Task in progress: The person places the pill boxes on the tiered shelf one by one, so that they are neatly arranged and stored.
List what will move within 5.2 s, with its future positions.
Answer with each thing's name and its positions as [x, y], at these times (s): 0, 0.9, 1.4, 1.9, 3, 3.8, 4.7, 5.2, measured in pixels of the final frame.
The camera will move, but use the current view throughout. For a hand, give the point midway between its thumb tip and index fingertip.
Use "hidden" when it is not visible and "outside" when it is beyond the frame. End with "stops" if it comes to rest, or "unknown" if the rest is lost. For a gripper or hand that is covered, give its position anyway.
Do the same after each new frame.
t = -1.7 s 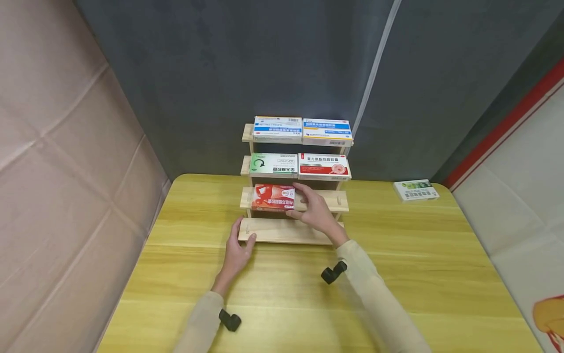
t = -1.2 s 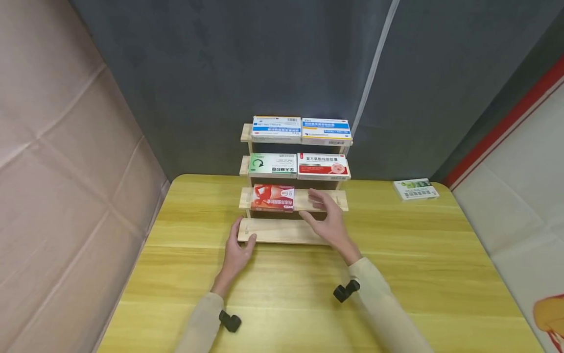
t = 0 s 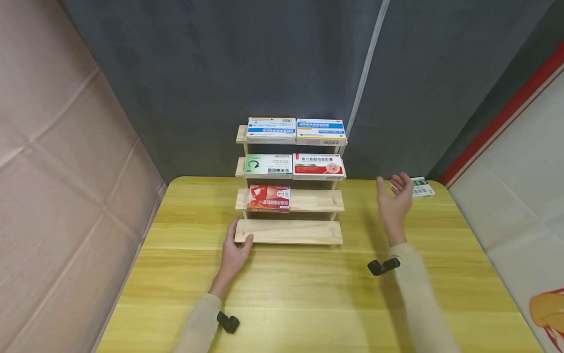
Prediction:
right hand: [393, 175] [411, 174] [411, 179] [402, 187] [412, 187] [414, 185] [416, 191] [419, 197]

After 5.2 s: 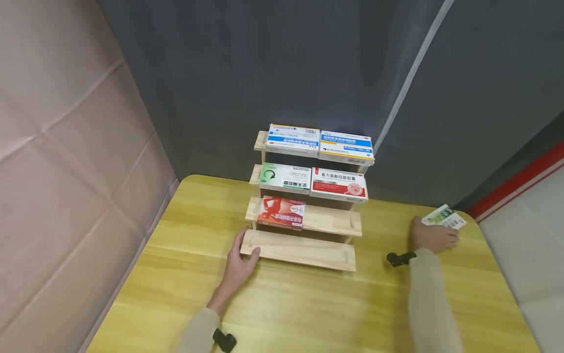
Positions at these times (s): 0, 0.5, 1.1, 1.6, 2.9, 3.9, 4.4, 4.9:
white and green pill box: [444, 219] [445, 226] [445, 235] [449, 239] [447, 219] [417, 208] [374, 211] [340, 224]
right hand: [445, 226] [449, 240] [455, 249] [463, 255] [458, 244] [433, 237] [398, 233] [365, 238]

